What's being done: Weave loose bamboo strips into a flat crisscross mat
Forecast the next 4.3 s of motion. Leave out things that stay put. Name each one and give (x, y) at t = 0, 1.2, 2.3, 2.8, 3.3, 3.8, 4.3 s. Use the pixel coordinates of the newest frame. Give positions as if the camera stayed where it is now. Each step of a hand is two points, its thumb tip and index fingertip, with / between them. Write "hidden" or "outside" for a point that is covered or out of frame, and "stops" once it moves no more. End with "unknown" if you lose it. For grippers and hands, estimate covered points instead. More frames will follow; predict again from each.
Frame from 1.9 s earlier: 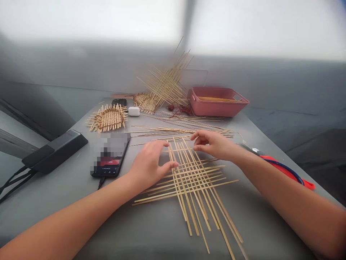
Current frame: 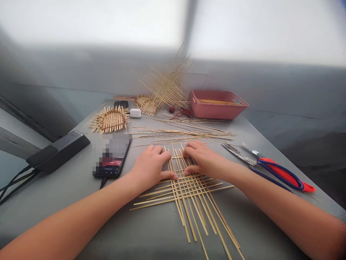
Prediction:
thin bamboo strip: (178, 157) (178, 161) (178, 166) stops
left hand: (179, 179)/(167, 162) (179, 178)/(169, 165) (178, 177)/(170, 169) (177, 176)/(170, 169) (176, 174)/(171, 171) (167, 166)/(169, 172) (176, 184)/(173, 188)
right hand: (183, 175)/(185, 161) (185, 173)/(188, 164) (186, 171)/(185, 168) (187, 171)/(188, 170) stops

